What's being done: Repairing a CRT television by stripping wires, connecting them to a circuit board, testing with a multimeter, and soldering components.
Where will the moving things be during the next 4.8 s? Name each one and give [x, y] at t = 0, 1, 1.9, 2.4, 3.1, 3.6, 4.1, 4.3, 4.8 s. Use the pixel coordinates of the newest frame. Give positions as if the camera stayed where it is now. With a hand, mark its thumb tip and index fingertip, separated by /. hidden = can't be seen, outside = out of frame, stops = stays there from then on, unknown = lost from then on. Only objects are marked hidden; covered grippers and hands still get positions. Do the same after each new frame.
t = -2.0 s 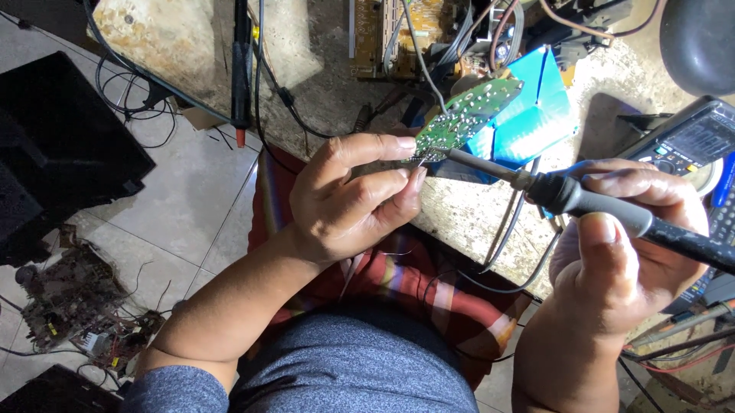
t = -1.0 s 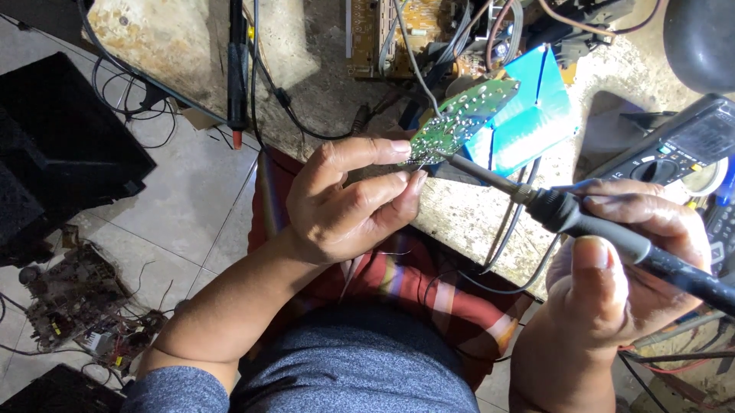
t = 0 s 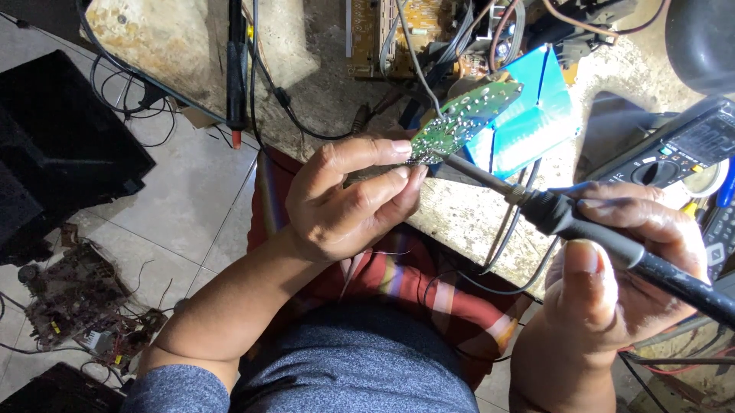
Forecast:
small green circuit board: [464, 119] [465, 121] [463, 118] [462, 120] [433, 126] [390, 116] [390, 116] [390, 116] [396, 120]
soldering iron: [583, 229] [582, 231] [580, 228] [606, 243] outside outside outside hidden hidden
thin piece of solder wire: [418, 164] [422, 164] [420, 160] [417, 162] [422, 185] [383, 172] hidden hidden hidden
left hand: [419, 176]/[408, 173] [423, 177]/[413, 176] [423, 169]/[411, 169] [424, 174]/[410, 172] [423, 197]/[402, 199] [399, 182]/[385, 192] [489, 320]/[492, 301] [492, 331]/[489, 314] [343, 124]/[361, 115]
right hand: [586, 247]/[610, 223] [588, 251]/[611, 227] [587, 247]/[609, 223] [621, 268]/[640, 243] outside outside outside outside [653, 283]/[653, 251]

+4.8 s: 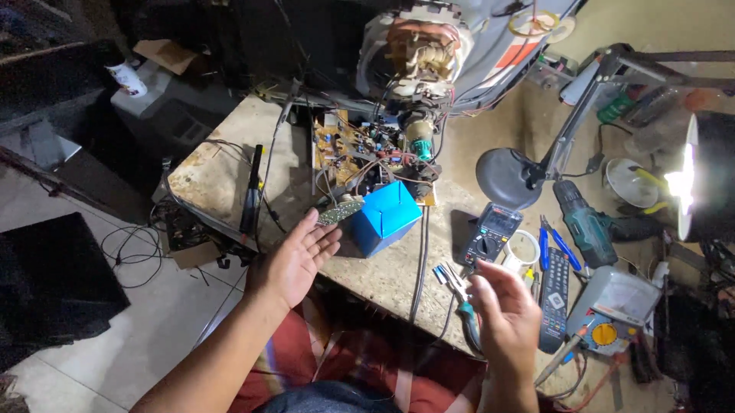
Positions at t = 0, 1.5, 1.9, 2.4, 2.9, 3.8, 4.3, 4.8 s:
small green circuit board: [339, 211] [388, 171] [394, 164] [406, 164] [406, 163] [398, 161] [425, 195] [420, 197]
left hand: [312, 215]/[322, 216] [374, 186]/[373, 179] [370, 168]/[363, 170] [386, 165]/[376, 174] [388, 148]/[376, 165] outside unknown
right hand: [478, 280]/[478, 266] [415, 195]/[430, 179] [416, 184]/[425, 179] [430, 182]/[439, 169] [427, 178]/[437, 167] [425, 179]/[441, 170] [451, 212]/[469, 201] [454, 212]/[467, 204]

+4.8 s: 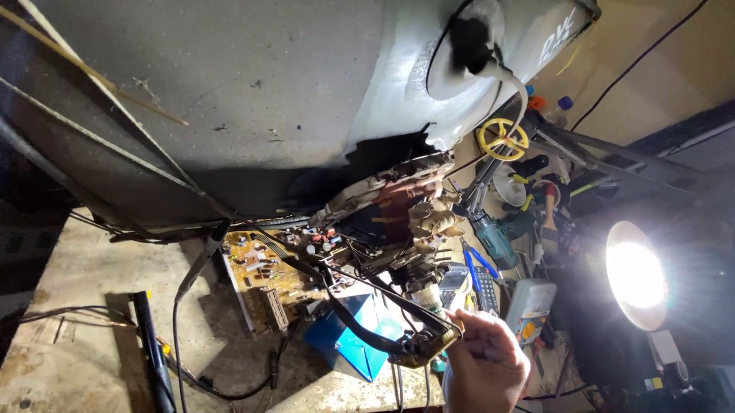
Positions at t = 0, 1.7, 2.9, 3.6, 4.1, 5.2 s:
green-handled pliers: [461, 364] [461, 364] [461, 364] [447, 360] [592, 357] [571, 359]
right hand: [448, 324]/[461, 316] [453, 367]/[465, 354] [462, 296]/[458, 286] [435, 370]/[444, 346] [575, 348]/[578, 337] [464, 308]/[456, 305]

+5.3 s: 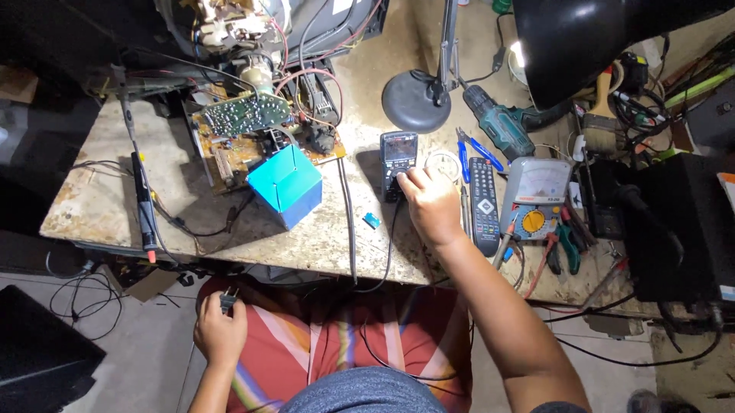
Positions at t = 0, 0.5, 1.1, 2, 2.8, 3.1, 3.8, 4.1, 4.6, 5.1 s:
black power plug with cord: [227, 301] [229, 300] [228, 299] [233, 296] [239, 291] [237, 291] [202, 306] [117, 351] [137, 350] [177, 341]
black desk lamp: [583, 41] [583, 41] [583, 41] outside [523, 13] [552, 2] [418, 105] stops
left hand: [235, 304]/[228, 297] [237, 305]/[227, 297] [236, 302]/[228, 299] [238, 304]/[229, 301] [244, 297]/[235, 291] [244, 297]/[235, 297] [215, 299]/[206, 292] [137, 334]/[125, 328] [152, 337]/[141, 332] [192, 330]/[185, 326]
right hand: [418, 179]/[401, 173] [395, 175]/[399, 176] [413, 122]/[408, 133] outside outside outside [467, 233]/[467, 224] [467, 227]/[467, 216] [471, 231]/[461, 210] [478, 262]/[483, 222]

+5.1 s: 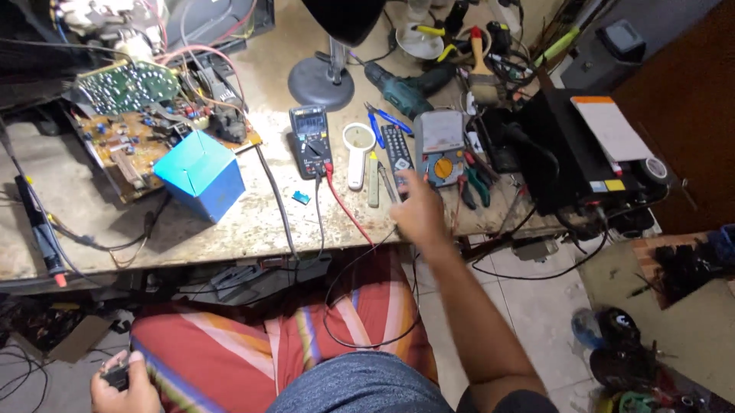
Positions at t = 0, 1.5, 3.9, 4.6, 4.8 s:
black power plug with cord: [117, 374] [161, 347] [312, 298] [183, 363] [177, 360]
red and grey multimeter probe: hidden hidden [451, 329] [346, 169] [345, 176]
metal tweezers: [388, 184] [478, 168] [485, 169] stops
left hand: [134, 358]/[124, 356] [174, 337]/[166, 332] [329, 291]/[308, 300] [205, 343]/[190, 355] [195, 343]/[183, 354]
right hand: [402, 209]/[399, 174] [481, 183]/[490, 171] [530, 133]/[526, 54] [312, 100]/[306, 124] [316, 104]/[308, 129]

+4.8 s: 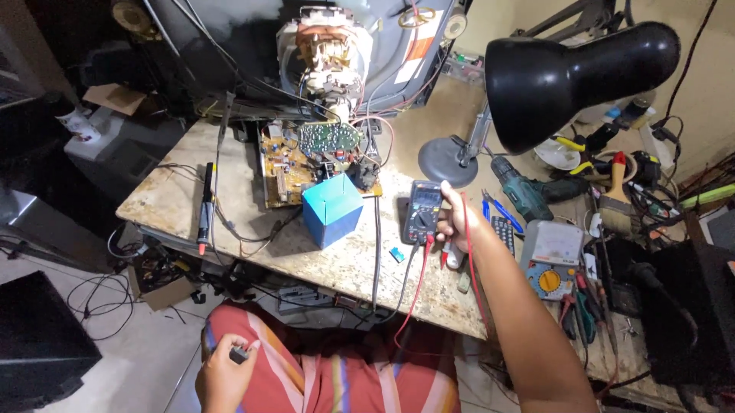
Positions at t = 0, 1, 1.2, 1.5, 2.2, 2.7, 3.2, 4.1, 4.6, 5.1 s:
black power plug with cord: [238, 354] [165, 292] [182, 273] [197, 272] hidden hidden hidden hidden hidden hidden
black digital multimeter: [423, 213] [450, 213] stops
red and grey multimeter probe: [446, 252] [489, 264] [487, 269] [459, 281] [420, 273] [413, 197] [395, 193] [387, 188] [378, 184] [380, 177]
left hand: [257, 346]/[244, 351] [174, 299]/[163, 293] [187, 276]/[179, 269] [206, 269]/[199, 261] [180, 257]/[164, 244] [116, 172]/[116, 188] [125, 176]/[115, 194] [123, 178]/[119, 197] [118, 179]/[112, 200] [115, 181]/[110, 201]
right hand: [445, 182]/[427, 199] [540, 249]/[501, 244] [537, 252]/[491, 262] [506, 265]/[464, 277] [412, 274]/[411, 259] [412, 200]/[420, 196] [399, 202]/[406, 197] [390, 202]/[406, 190] [380, 191]/[379, 181] [380, 185]/[380, 175]

